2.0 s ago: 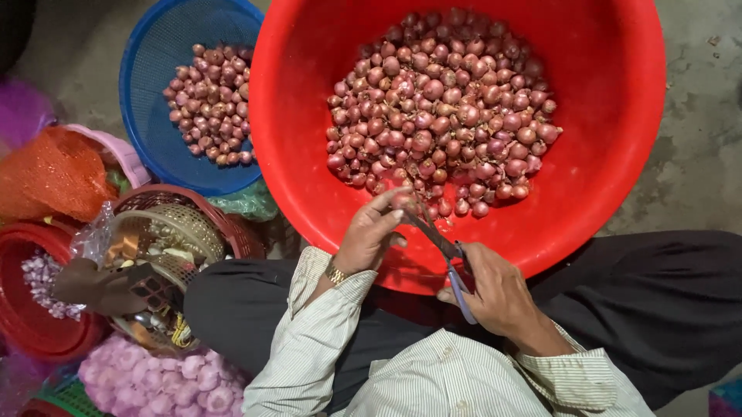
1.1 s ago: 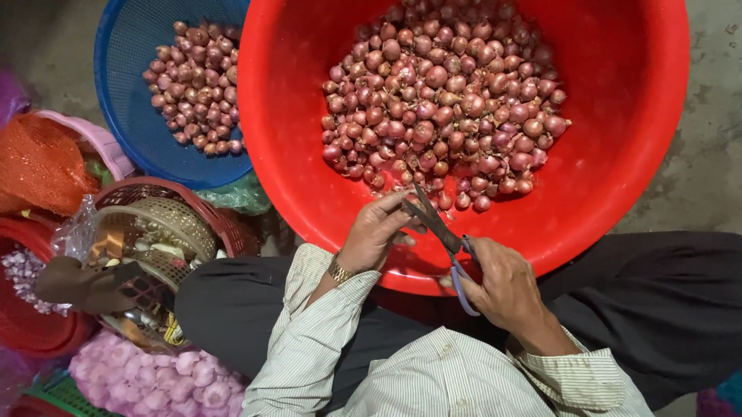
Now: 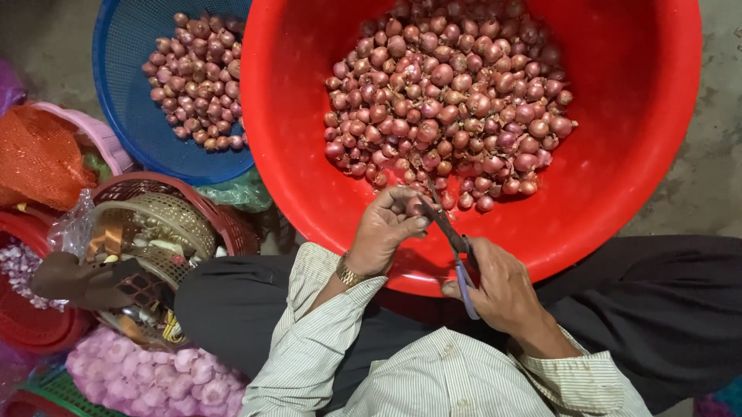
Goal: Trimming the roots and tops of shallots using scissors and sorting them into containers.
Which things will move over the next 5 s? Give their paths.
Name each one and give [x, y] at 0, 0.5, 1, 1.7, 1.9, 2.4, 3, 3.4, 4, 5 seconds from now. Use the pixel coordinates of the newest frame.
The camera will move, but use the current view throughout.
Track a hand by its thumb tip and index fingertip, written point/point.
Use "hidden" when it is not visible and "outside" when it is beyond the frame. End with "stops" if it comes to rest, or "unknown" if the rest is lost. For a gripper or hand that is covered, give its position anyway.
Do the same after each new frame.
scissors with purple handles: [458, 244] [459, 250] [547, 205] [533, 217] [498, 234] [457, 243] [458, 242] [461, 247] [462, 247] [464, 253]
red shallot: hidden hidden hidden [460, 197] [444, 185] [416, 204] [420, 211] [420, 212] [412, 199] [415, 203]
left hand: [423, 218]/[415, 191] [417, 208]/[415, 191] [403, 174]/[410, 160] [460, 205]/[473, 193] [443, 186]/[457, 163] [417, 216]/[415, 189] [423, 215]/[416, 193] [417, 206]/[416, 202] [403, 200]/[408, 183] [405, 199]/[402, 191]
right hand: [438, 288]/[464, 258] [449, 270]/[462, 280] [537, 213]/[518, 236] [503, 234]/[509, 254] [480, 261]/[485, 264] [445, 280]/[472, 254] [452, 276]/[471, 255] [454, 277]/[472, 267] [451, 286]/[464, 264] [452, 280]/[468, 277]

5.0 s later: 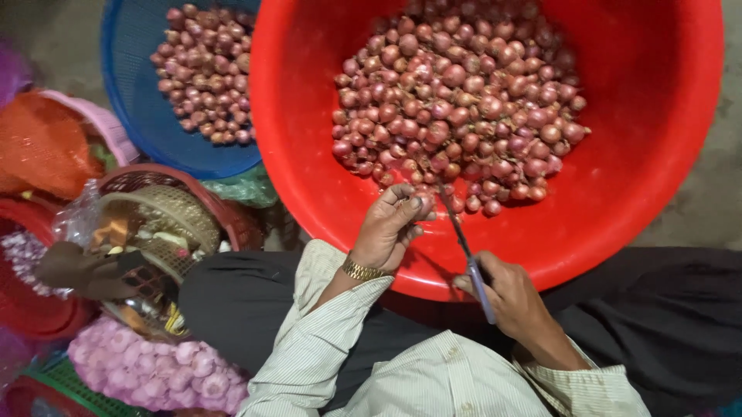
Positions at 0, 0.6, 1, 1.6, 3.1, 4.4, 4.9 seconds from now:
scissors with purple handles: [468, 256] [471, 247] [464, 249] [459, 253] [467, 257] [554, 212] [584, 225]
red shallot: hidden hidden [418, 201] [418, 213] [430, 214] hidden hidden
left hand: [411, 201]/[407, 192] [358, 169]/[362, 144] [417, 210]/[419, 178] [424, 221]/[419, 207] [431, 223]/[423, 207] [454, 206]/[452, 200] [482, 203]/[476, 200]
right hand: [457, 283]/[472, 281] [465, 274]/[473, 274] [453, 292]/[471, 269] [453, 286]/[477, 279] [458, 286]/[470, 281] [535, 225]/[529, 250] [561, 242]/[555, 261]

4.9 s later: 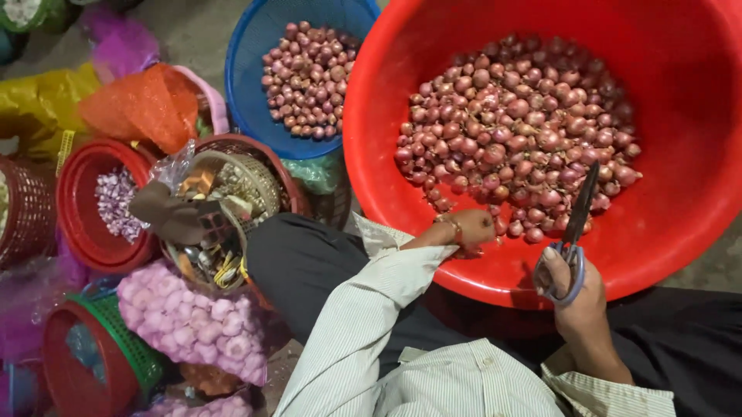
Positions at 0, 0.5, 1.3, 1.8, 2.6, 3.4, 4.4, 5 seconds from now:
scissors with purple handles: [569, 240] [575, 266] [524, 299] [480, 287] [468, 240] [473, 253] [470, 256] [478, 249]
purplish shallot: hidden hidden [468, 233] [434, 246] [430, 210] [448, 239] [437, 225] [302, 141]
small brownish shallot: hidden hidden hidden hidden hidden hidden [418, 225] [316, 175]
left hand: [491, 236]/[486, 235] [483, 177]/[482, 178] [463, 233]/[469, 212] [431, 247]/[431, 232] [430, 212]/[430, 199] [444, 235]/[448, 226] [433, 225]/[427, 215] [306, 161]/[318, 145]
right hand: [550, 254]/[545, 273] [553, 277]/[548, 299] [519, 316]/[514, 330] [464, 330]/[492, 303] [459, 269]/[481, 263] [466, 270]/[478, 279] [461, 284]/[474, 280] [476, 272]/[480, 282]

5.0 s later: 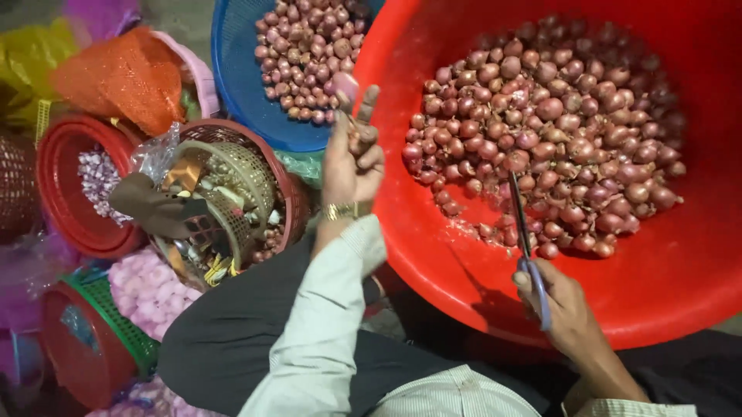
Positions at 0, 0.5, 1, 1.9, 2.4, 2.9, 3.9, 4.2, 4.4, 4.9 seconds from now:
scissors with purple handles: [525, 254] [514, 271] [516, 277] [531, 271] [520, 270] [517, 267] [515, 267] [508, 275] [509, 277] [506, 284]
small brownish shallot: [355, 136] [474, 211] [480, 229] [469, 217] [465, 207] [488, 235] hidden hidden hidden hidden
small brownish shallot: hidden hidden hidden hidden hidden hidden [460, 205] [475, 222] [479, 237] [478, 237]
left hand: [345, 117]/[362, 95] [482, 222]/[485, 197] [486, 238]/[485, 213] [470, 228]/[478, 209] [462, 216]/[471, 197] [494, 245]/[497, 230] [458, 213]/[466, 187] [472, 235]/[476, 205] [477, 245]/[475, 224] [474, 241]/[471, 226]
right hand: [518, 281]/[518, 289] [506, 308]/[513, 293] [505, 319]/[514, 297] [515, 291]/[526, 300] [502, 307]/[520, 292] [497, 305]/[523, 290] [509, 298]/[511, 296] [492, 323]/[512, 295] [491, 318]/[512, 301] [495, 305]/[511, 315]

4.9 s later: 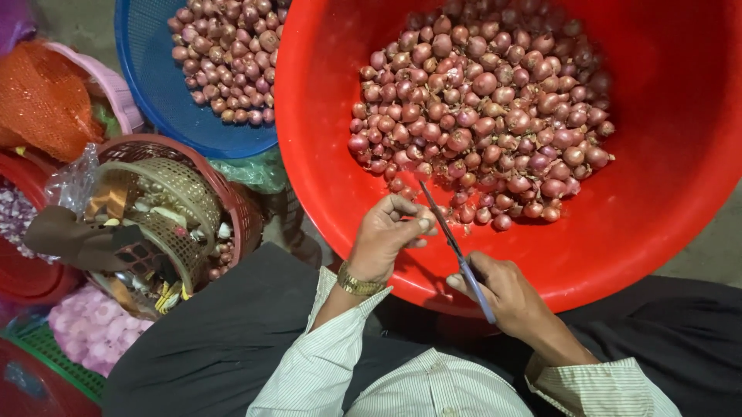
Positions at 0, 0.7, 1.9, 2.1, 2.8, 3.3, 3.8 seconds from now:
scissors with purple handles: [460, 257] [460, 244] [462, 246] [462, 244] [509, 219] [494, 230] [469, 245]
left hand: [422, 221]/[417, 207] [420, 215]/[410, 201] [415, 210]/[420, 191] [418, 211]/[425, 198] [424, 181]/[425, 164] [438, 207]/[436, 200] [415, 201]/[418, 175]
right hand: [452, 280]/[470, 286] [449, 282]/[475, 261] [448, 288]/[476, 261] [456, 281]/[477, 259] [493, 232]/[494, 253] [475, 255]/[483, 258] [457, 291]/[473, 258]

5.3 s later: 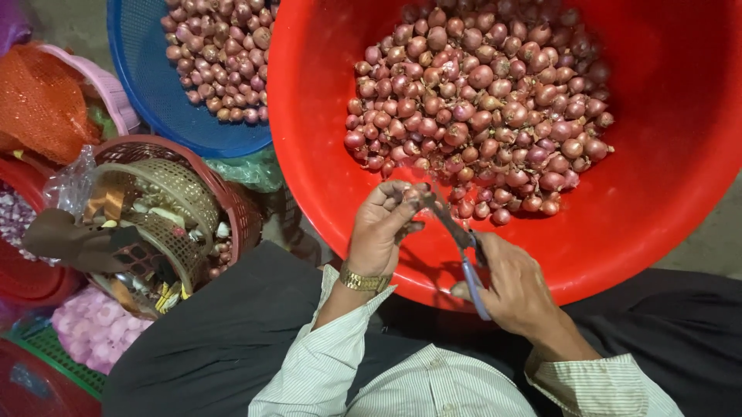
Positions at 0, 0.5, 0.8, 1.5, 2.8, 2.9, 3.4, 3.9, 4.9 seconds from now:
red shallot: [414, 198] [427, 200] [437, 205] hidden hidden hidden hidden hidden hidden
left hand: [413, 200]/[405, 185] [428, 207]/[418, 190] [435, 211]/[425, 192] [317, 148]/[325, 132] [428, 218]/[423, 191] [426, 214]/[423, 180] [434, 214]/[422, 190] [438, 216]/[421, 195] [407, 200]/[419, 181]
right hand: [447, 286]/[473, 258] [442, 283]/[477, 250] [461, 271]/[469, 266] [470, 258]/[473, 268] [454, 271]/[471, 262] [458, 269]/[471, 262] [450, 276]/[471, 259] [453, 270]/[471, 264] [444, 280]/[472, 247]

